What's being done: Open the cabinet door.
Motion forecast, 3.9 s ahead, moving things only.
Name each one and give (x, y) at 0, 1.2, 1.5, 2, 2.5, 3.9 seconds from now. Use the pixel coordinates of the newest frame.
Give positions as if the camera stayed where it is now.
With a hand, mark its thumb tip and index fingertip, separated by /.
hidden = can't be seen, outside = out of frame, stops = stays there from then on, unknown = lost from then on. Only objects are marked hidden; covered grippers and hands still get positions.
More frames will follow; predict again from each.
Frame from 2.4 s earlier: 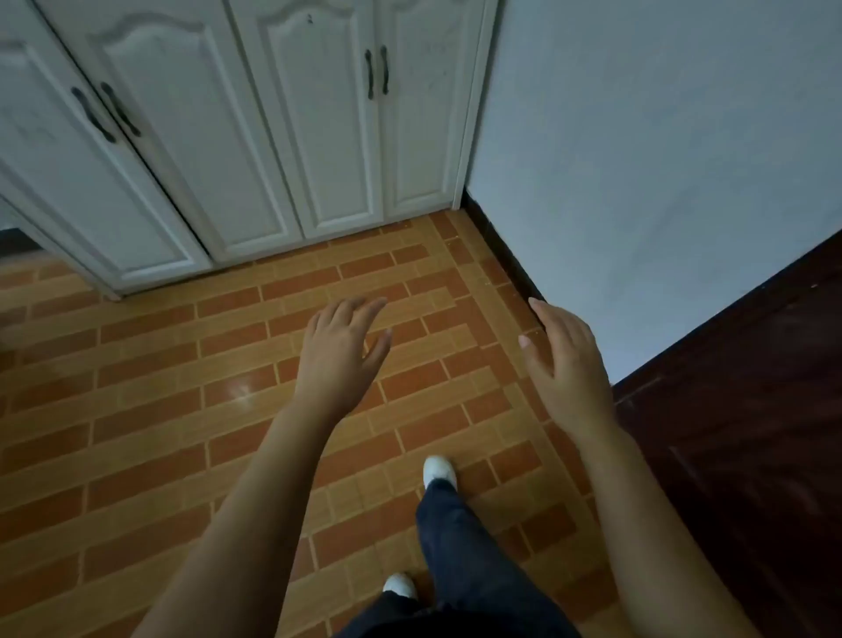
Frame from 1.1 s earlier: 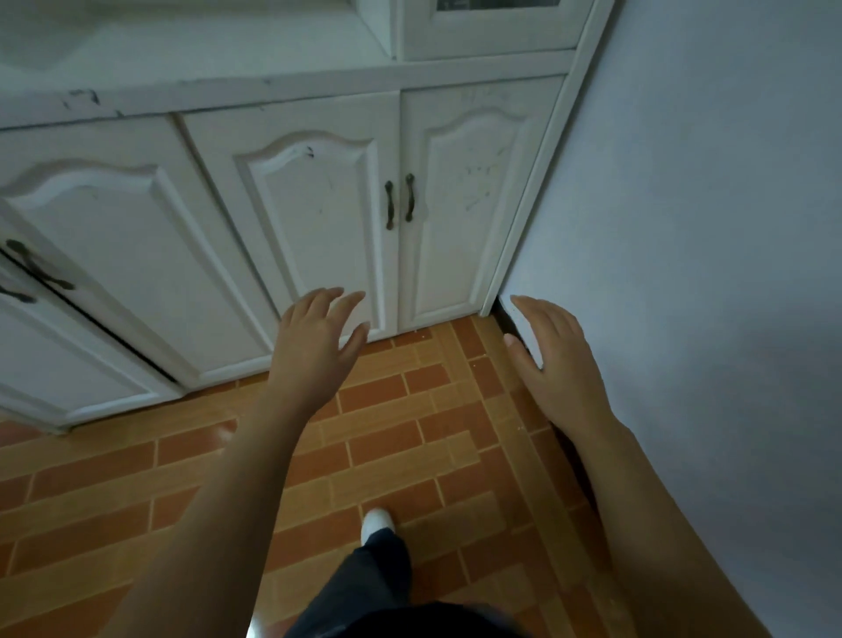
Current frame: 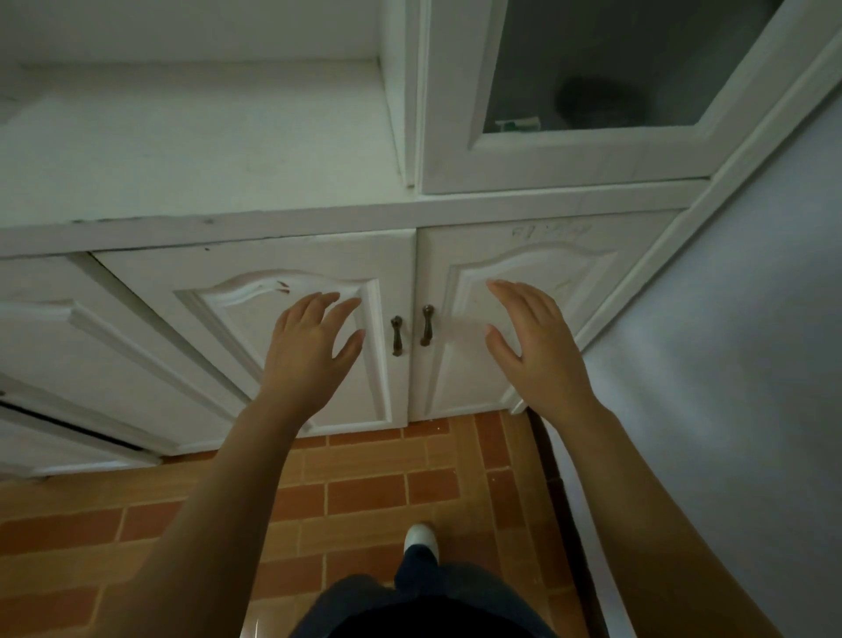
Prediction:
white glass-paneled cabinet door with stickers: (612, 72) (612, 72) (612, 72) (612, 72) outside outside
left hand: (360, 331)/(351, 299) (356, 51)/outside (375, 52)/outside (406, 85)/outside (414, 99)/outside (400, 81)/outside
right hand: (488, 323)/(490, 282) outside outside outside outside outside

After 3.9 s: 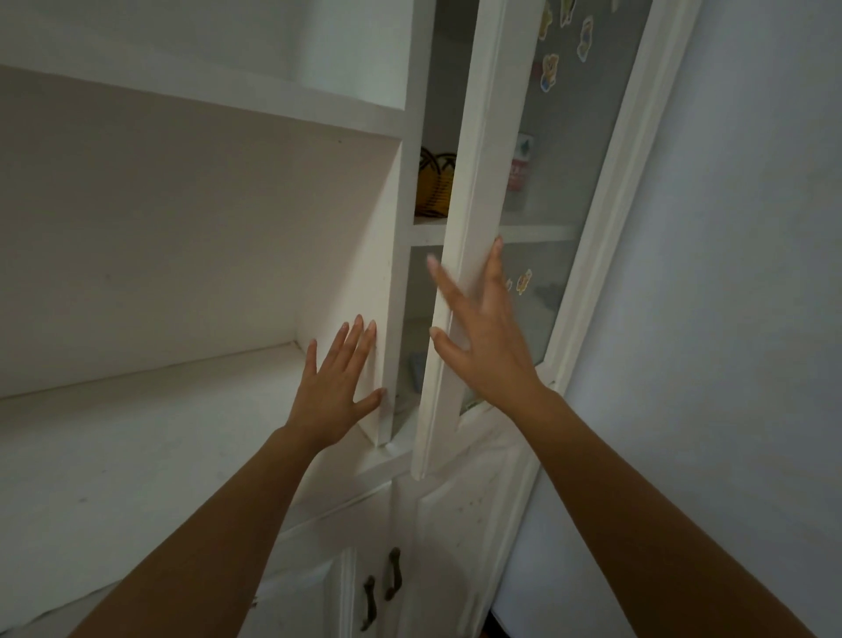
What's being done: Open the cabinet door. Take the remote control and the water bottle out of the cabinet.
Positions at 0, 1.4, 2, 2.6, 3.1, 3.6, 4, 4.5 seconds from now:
white glass-paneled cabinet door with stickers: (546, 197) (636, 219) (718, 247) (762, 230) (755, 231) (711, 288) stops
left hand: (392, 386)/(367, 323) (544, 443)/(554, 385) (628, 474)/(649, 395) (709, 450)/(750, 383) (714, 434)/(749, 376) (596, 405)/(602, 366) (460, 445)/(461, 411) (457, 398)/(448, 373)
right hand: (425, 323)/(435, 249) (556, 375)/(568, 348) (711, 408)/(723, 356) outside outside (743, 376)/(746, 339) (583, 411)/(571, 377) (538, 396)/(527, 372)

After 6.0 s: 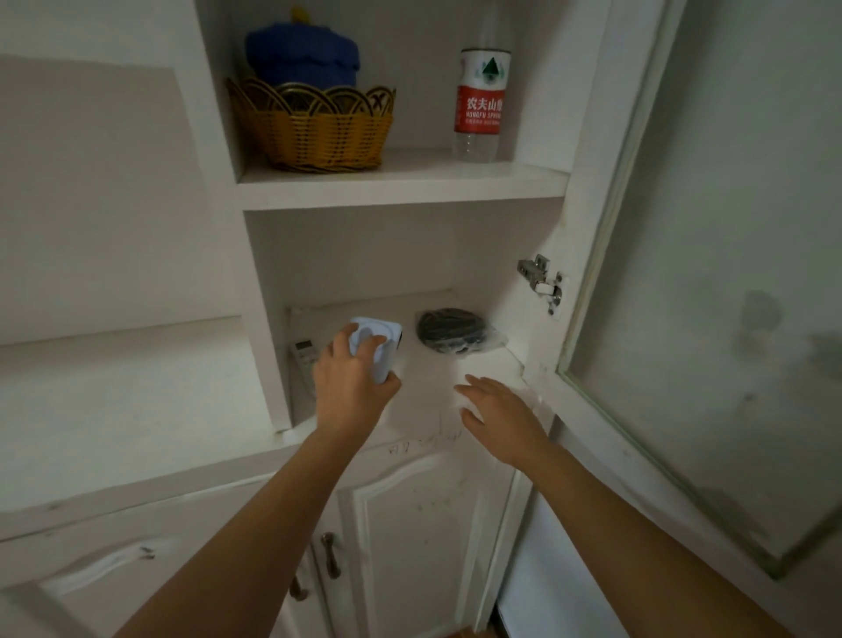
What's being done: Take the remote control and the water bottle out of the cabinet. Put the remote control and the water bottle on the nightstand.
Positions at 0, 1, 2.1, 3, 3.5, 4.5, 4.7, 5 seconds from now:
light blue rectangular remote-like device: (375, 347) (393, 248) (415, 162) (437, 175) (364, 341) hidden hidden hidden
clear water bottle with red cap and label: (483, 82) (483, 82) (482, 68) (544, 1) (516, 217) hidden hidden hidden
left hand: (389, 382)/(379, 342) (421, 292)/(403, 234) (433, 213)/(428, 156) (461, 232)/(457, 169) (407, 396)/(386, 330) unknown
right hand: (459, 406)/(453, 378) (493, 218)/(494, 184) (454, 114)/(472, 101) (508, 71)/(550, 42) (459, 303)/(517, 247) unknown

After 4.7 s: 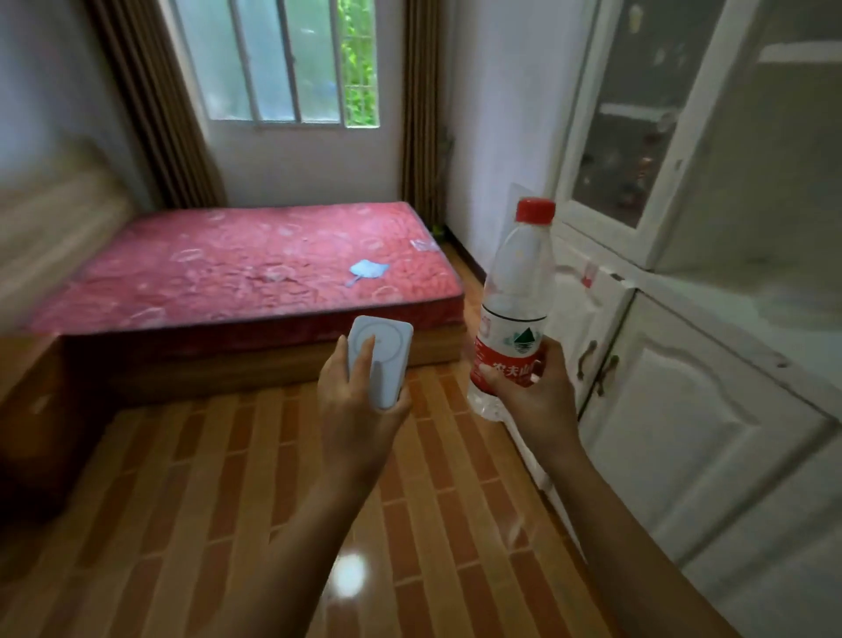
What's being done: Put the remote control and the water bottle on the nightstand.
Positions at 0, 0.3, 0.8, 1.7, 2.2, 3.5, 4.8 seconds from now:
light blue rectangular remote-like device: (378, 359) (210, 378) (47, 358) (33, 221) outside outside outside
clear water bottle with red cap and label: (513, 316) (351, 311) (220, 303) (140, 225) (23, 209) outside outside
left hand: (402, 393)/(369, 336) (272, 398)/(217, 351) (145, 392)/(82, 351) (77, 284)/(28, 260) outside outside outside
right hand: (477, 370)/(516, 333) (333, 374)/(363, 327) (212, 361)/(243, 321) (141, 263)/(160, 246) (27, 244)/(49, 230) outside outside

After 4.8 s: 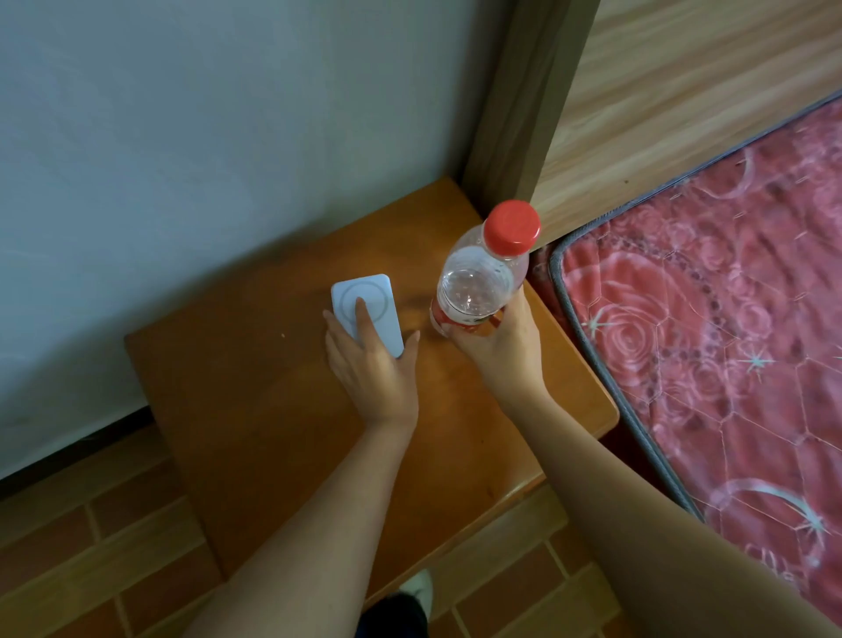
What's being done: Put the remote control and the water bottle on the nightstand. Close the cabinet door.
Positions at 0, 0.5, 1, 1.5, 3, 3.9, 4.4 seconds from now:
light blue rectangular remote-like device: (367, 314) (373, 313) (390, 361) (390, 361) hidden hidden hidden
clear water bottle with red cap and label: (479, 274) (473, 256) (477, 254) (477, 254) hidden hidden hidden
left hand: (416, 331)/(359, 299) (426, 334)/(355, 299) (414, 344)/(341, 300) (478, 257)/(430, 100) unknown
right hand: (438, 321)/(481, 272) (442, 304)/(482, 254) (451, 300)/(500, 251) outside unknown

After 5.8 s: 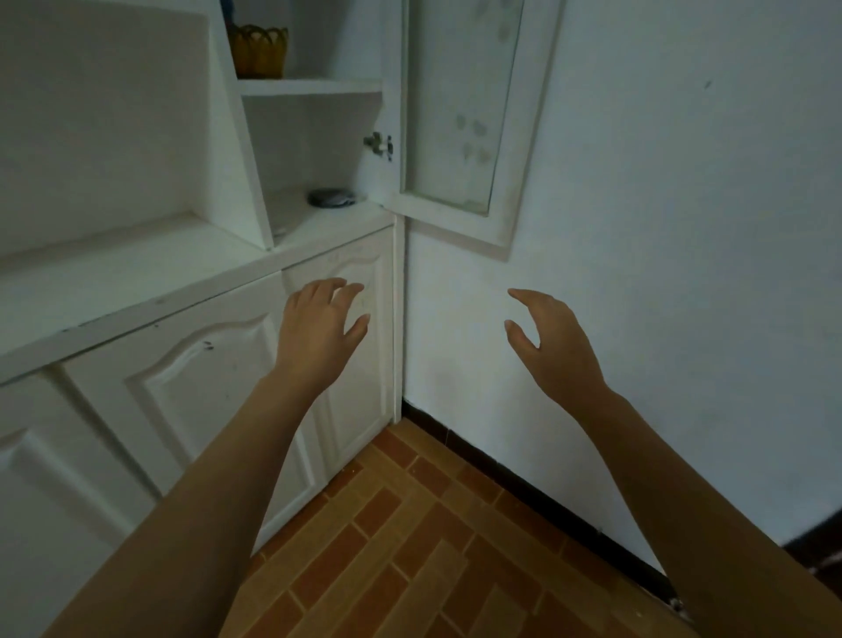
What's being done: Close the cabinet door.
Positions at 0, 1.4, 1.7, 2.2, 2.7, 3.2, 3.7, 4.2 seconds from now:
white glass-paneled cabinet door with stickers: (463, 99) (484, 103) (486, 103) (480, 101) (435, 98) (405, 88) (354, 75) (333, 81)
left hand: (363, 316)/(354, 287) (436, 251)/(420, 221) (448, 256)/(433, 225) (463, 257)/(446, 225) (448, 251)/(422, 218) (400, 256)/(392, 204) (334, 231)/(310, 175) (297, 226)/(273, 174)
right hand: (509, 322)/(509, 293) (516, 170)/(529, 139) (523, 156)/(532, 125) (511, 150)/(521, 105) (456, 151)/(455, 102) (410, 154)/(403, 106) (343, 158)/(336, 114) (311, 158)/(301, 114)

